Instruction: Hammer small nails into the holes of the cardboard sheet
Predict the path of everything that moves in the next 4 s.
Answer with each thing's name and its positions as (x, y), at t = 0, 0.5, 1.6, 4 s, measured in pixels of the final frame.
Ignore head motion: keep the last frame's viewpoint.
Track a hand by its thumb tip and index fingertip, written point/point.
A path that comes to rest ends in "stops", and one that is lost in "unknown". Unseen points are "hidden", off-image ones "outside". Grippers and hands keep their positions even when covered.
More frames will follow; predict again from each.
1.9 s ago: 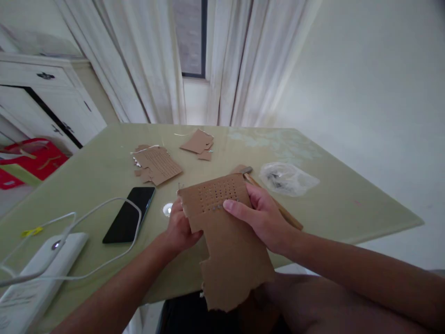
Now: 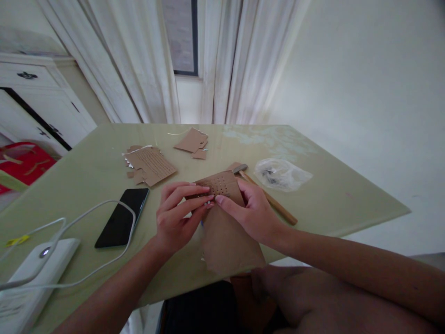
perforated cardboard sheet: (226, 223) (225, 226) (229, 219) (219, 229)
small metal nail: (213, 200) (198, 219) (178, 182) hidden
left hand: (208, 201)/(211, 201) (194, 216)/(195, 218) (176, 183)/(173, 180) (185, 189)/(192, 175)
right hand: (216, 197)/(217, 194) (213, 201)/(216, 201) (226, 186)/(223, 187) (223, 189)/(219, 193)

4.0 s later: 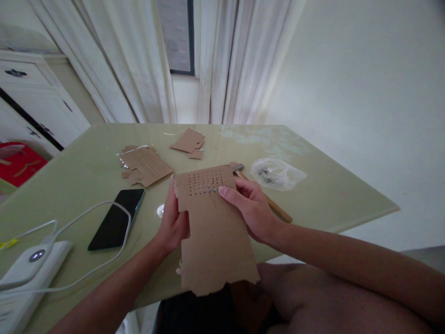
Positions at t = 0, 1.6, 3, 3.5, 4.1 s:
perforated cardboard sheet: (214, 228) (214, 220) (201, 242) (197, 253) (207, 217)
left hand: (181, 189)/(188, 175) (172, 185)/(171, 186) unknown
right hand: (218, 189)/(214, 193) (219, 188)/(216, 191) (209, 206)/(208, 186) (203, 215)/(203, 190) (216, 194)/(217, 182)

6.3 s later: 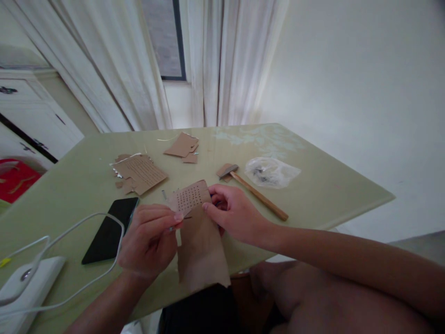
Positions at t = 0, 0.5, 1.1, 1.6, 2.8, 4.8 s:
perforated cardboard sheet: (199, 234) (231, 206) (217, 216) (205, 213) (205, 228) (223, 224)
small metal nail: (187, 218) (178, 184) hidden hidden hidden hidden
left hand: (175, 214)/(177, 219) (175, 180)/(173, 182) (178, 192)/(178, 197) (170, 181)/(178, 190) (177, 196)/(185, 199) (200, 194)/(197, 187)
right hand: (202, 207)/(198, 206) (224, 175)/(226, 177) (219, 181)/(218, 185) (210, 188)/(210, 190) (208, 197)/(203, 194) unknown

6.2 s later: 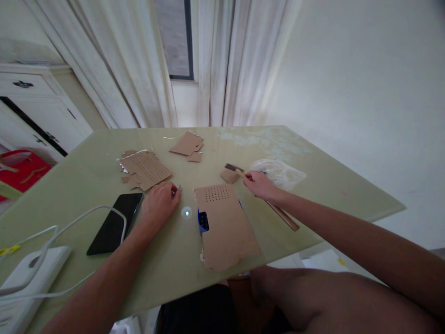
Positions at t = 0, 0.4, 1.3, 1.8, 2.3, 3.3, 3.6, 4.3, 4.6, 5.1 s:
perforated cardboard sheet: (225, 225) (225, 225) (224, 229) (227, 234) (228, 234) stops
wooden-handled hammer: (264, 196) (274, 214) (266, 217) (263, 216) (262, 215) (263, 215) (262, 216) (263, 216) (263, 217) (270, 195)
small metal nail: hidden (195, 192) (209, 202) stops
left hand: (178, 189)/(176, 194) (191, 188)/(189, 188) (203, 199)/(202, 200) (204, 202)/(205, 202) (205, 203)/(205, 203) stops
right hand: (238, 179)/(246, 183) (239, 184)/(252, 192) (233, 190)/(241, 196) (229, 195)/(240, 191) (228, 195)/(238, 190) (228, 196)/(239, 190) (227, 196)/(239, 191) (227, 197)/(239, 191) (227, 196)/(238, 191) (246, 169)/(250, 180)

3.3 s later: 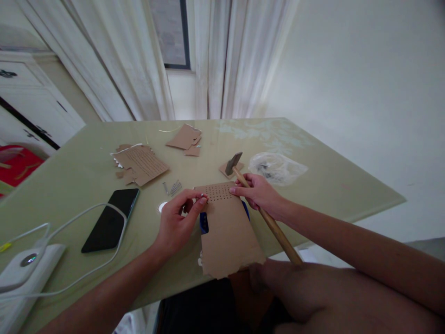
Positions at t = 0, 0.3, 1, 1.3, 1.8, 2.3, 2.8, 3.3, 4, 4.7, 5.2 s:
wooden-handled hammer: (262, 211) (262, 211) (262, 212) (263, 212) (270, 190) (267, 197) (263, 193) (264, 192) (264, 196) (272, 208) (267, 207)
left hand: (203, 199)/(204, 199) (203, 200)/(204, 199) (203, 199)/(203, 199) (203, 199)/(204, 199) (204, 199)/(205, 200) (205, 200)/(206, 202) (205, 200)/(206, 204) (211, 207)/(211, 204) (214, 209)/(212, 195) (219, 209)/(215, 195) (220, 214)/(214, 199)
right hand: (226, 191)/(238, 184) (226, 191)/(238, 185) (226, 192)/(238, 186) (225, 191)/(237, 186) (245, 163)/(250, 174) (227, 190)/(243, 198) (228, 188)/(243, 199) (230, 185)/(245, 196) (229, 194)/(240, 201) (241, 178)/(243, 187) (236, 180)/(239, 190)

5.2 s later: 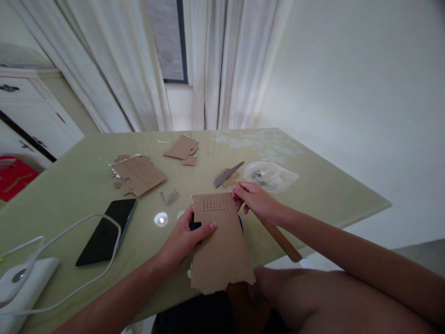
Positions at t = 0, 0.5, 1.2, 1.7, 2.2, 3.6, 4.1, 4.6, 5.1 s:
wooden-handled hammer: (261, 214) (259, 215) (265, 212) (263, 211) (261, 214) (263, 193) (255, 199) (259, 205) (258, 208)
small metal nail: hidden hidden hidden (179, 185) (204, 209) (206, 209) (208, 208) (208, 211) hidden
left hand: (216, 222)/(210, 208) (213, 214)/(210, 203) (175, 198)/(175, 200) (179, 190)/(180, 185) (199, 205)/(198, 206) (202, 208)/(202, 209) (204, 210)/(203, 210) (204, 212)/(205, 211) (208, 217)/(206, 207)
right hand: (230, 189)/(234, 198) (230, 188)/(232, 198) (237, 185)/(238, 195) (234, 187)/(235, 196) (232, 189)/(232, 198) (233, 185)/(248, 197) (223, 197)/(235, 205) (226, 200)/(238, 207) (224, 203)/(235, 209)

